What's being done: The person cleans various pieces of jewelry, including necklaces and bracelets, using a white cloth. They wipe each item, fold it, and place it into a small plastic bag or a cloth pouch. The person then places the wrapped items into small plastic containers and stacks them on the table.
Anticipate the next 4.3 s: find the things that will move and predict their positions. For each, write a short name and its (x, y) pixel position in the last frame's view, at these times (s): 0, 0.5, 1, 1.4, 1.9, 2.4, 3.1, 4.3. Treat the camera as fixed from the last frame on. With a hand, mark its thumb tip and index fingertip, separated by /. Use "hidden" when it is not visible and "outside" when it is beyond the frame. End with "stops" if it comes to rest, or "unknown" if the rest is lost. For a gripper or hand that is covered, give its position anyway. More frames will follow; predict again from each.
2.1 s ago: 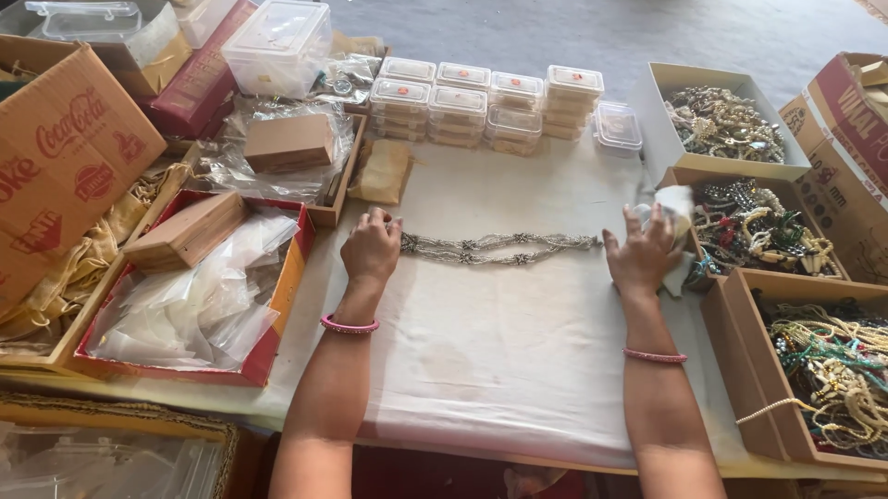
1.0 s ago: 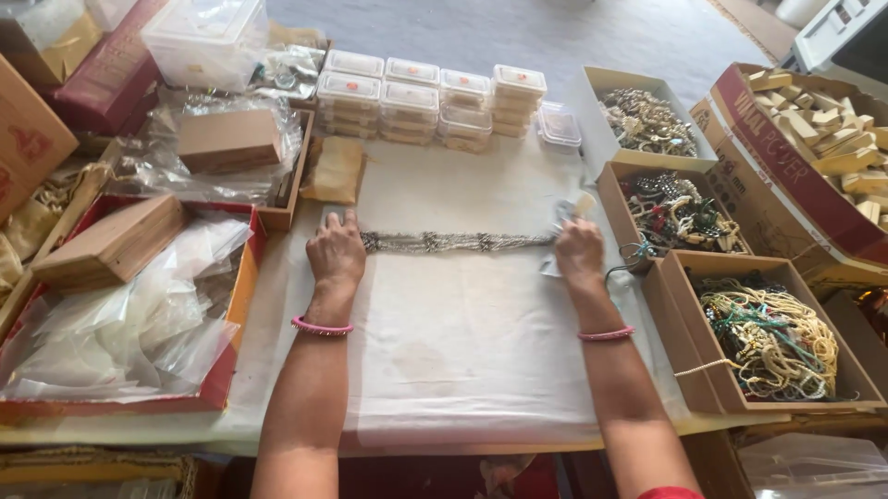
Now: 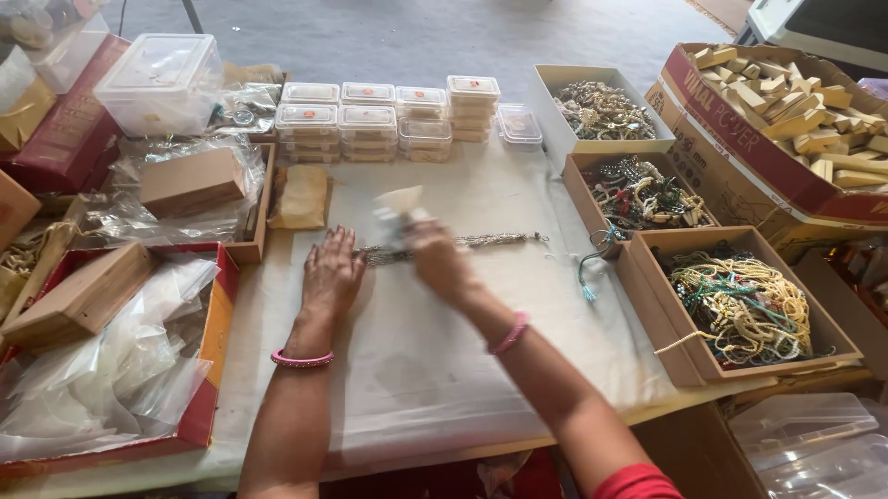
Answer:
silver multi-strand necklace: (458, 244) (458, 244) (458, 244) (458, 244) (458, 244) (427, 249) (438, 252) (391, 234)
white cleaning cloth: (401, 213) (509, 220) (378, 243) (549, 216) (460, 228) (574, 214) stops
left hand: (357, 251)/(346, 231) (357, 257)/(335, 234) (354, 254)/(333, 231) (357, 253)/(337, 230) (352, 254)/(334, 230) (352, 250)/(329, 235) (379, 258)/(377, 261) (352, 226)/(375, 213)
right hand: (423, 248)/(415, 234) (528, 234)/(518, 226) (409, 268)/(382, 251) (553, 229)/(551, 231) (485, 252)/(464, 241) (494, 232)/(493, 210) (395, 264)/(394, 256) (398, 274)/(401, 262)

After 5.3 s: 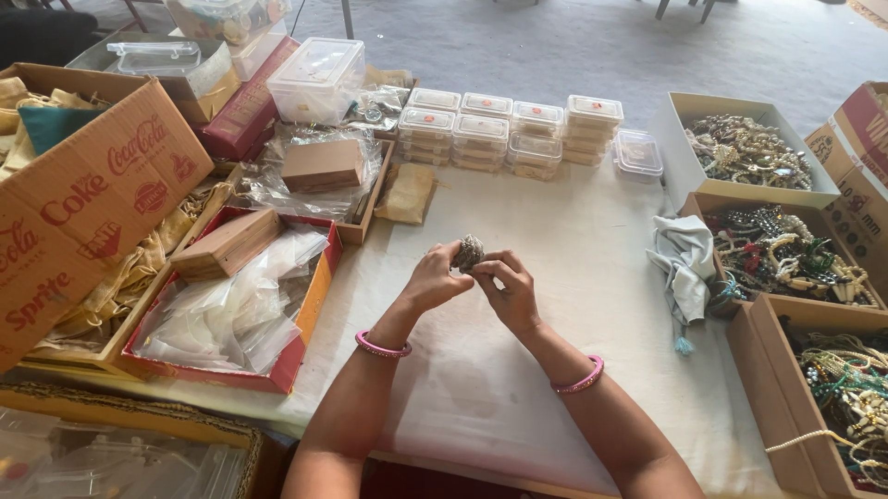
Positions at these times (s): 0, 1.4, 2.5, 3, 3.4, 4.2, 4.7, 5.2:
silver multi-strand necklace: (469, 254) (437, 250) (489, 270) (478, 270) (475, 276) (478, 275) (538, 246) (463, 276)
small clear plastic bag: hidden hidden hidden hidden hidden hidden (483, 229) (472, 264)
left hand: (468, 274)/(468, 255) (445, 258)/(429, 248) (455, 269)/(448, 269) (276, 182)/(273, 186) (276, 175)/(276, 177) (272, 118)/(272, 124) (440, 188)/(441, 169) (424, 237)/(433, 233)
right hand: (473, 273)/(476, 266) (479, 254)/(483, 231) (491, 256)/(482, 253) (483, 266)/(476, 255) (478, 270)/(471, 261) (479, 268)/(471, 259) (540, 239)/(545, 229) (464, 282)/(457, 264)

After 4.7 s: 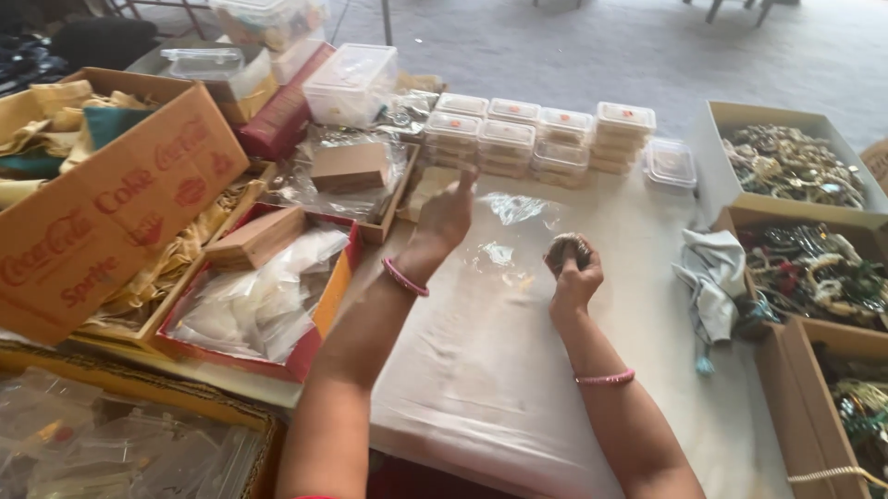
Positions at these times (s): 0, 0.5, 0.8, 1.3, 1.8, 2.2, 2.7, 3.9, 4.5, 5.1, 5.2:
silver multi-strand necklace: (568, 252) (488, 279) (516, 269) (556, 263) (524, 264) (559, 256) (551, 257) (540, 257) (514, 281) (497, 258) (501, 262)
small clear plastic bag: (511, 233) (499, 267) (509, 240) (520, 256) (493, 239) (494, 241) (492, 241) (488, 246) (483, 230) (481, 253) (485, 255)
left hand: (469, 191)/(470, 172) (453, 239)/(462, 235) (478, 248)/(470, 229) (494, 283)/(508, 270) (493, 256)/(500, 250) (515, 285)/(516, 254) (502, 277)/(499, 271) (514, 258)/(508, 247) (490, 242)/(482, 226) (506, 260)/(512, 242) (499, 262)/(514, 241)
right hand: (570, 245)/(576, 236) (488, 285)/(482, 267) (517, 275)/(514, 255) (555, 257)/(558, 242) (525, 265)/(526, 245) (558, 252)/(565, 236) (548, 253)/(556, 236) (540, 257)/(547, 238) (513, 285)/(503, 266) (503, 263)/(496, 250) (503, 266)/(499, 253)

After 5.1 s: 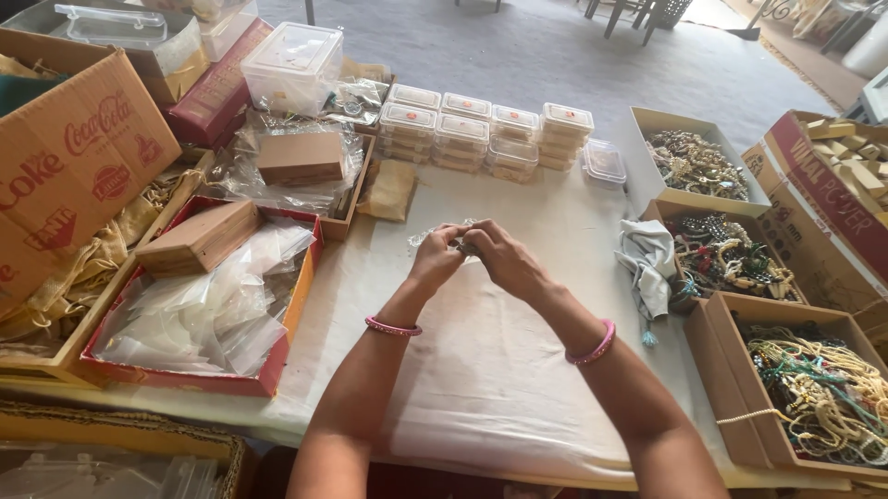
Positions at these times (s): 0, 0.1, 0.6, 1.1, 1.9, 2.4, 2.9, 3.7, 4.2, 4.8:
silver multi-strand necklace: (466, 245) (468, 249) (483, 245) (502, 239) (475, 246) (473, 255) (462, 243) (506, 275) (502, 269) (486, 250)
small clear plastic bag: (447, 241) (450, 244) (471, 240) (522, 206) (502, 215) (501, 228) (506, 222) (517, 248) (507, 258) (486, 248)
left hand: (469, 247)/(473, 230) (463, 250)/(476, 229) (469, 228)/(453, 204) (430, 223)/(461, 207) (469, 230)/(476, 213) (467, 239)/(475, 224) (446, 224)/(456, 226) (502, 281)/(510, 267) (500, 283)/(500, 265) (474, 242)/(461, 232)
right hand: (472, 250)/(465, 237) (470, 253)/(466, 241) (474, 248)/(481, 243) (532, 171)/(534, 167) (532, 220)/(530, 205) (540, 226)/(534, 222) (586, 203)/(575, 190) (511, 227)/(515, 240) (502, 243)/(533, 201) (481, 265)/(483, 246)

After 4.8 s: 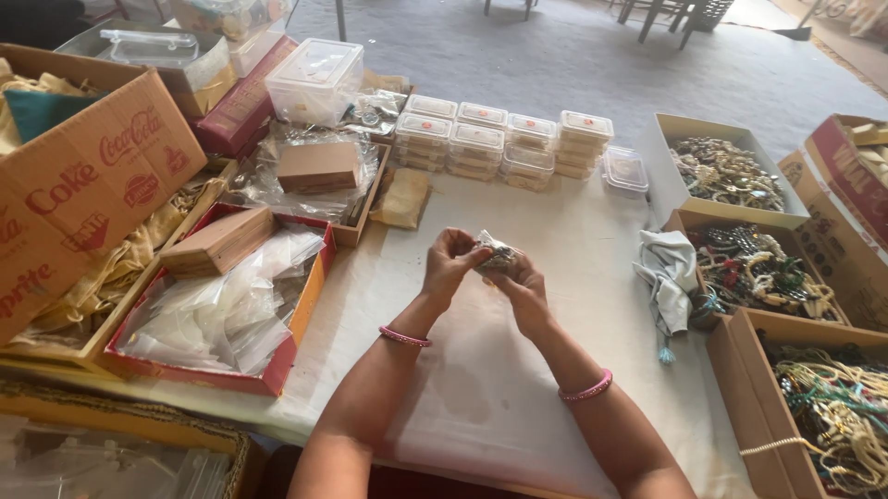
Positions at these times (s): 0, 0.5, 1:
left hand: (485, 249)/(473, 240) (478, 268)/(466, 256) (84, 265)/(87, 274)

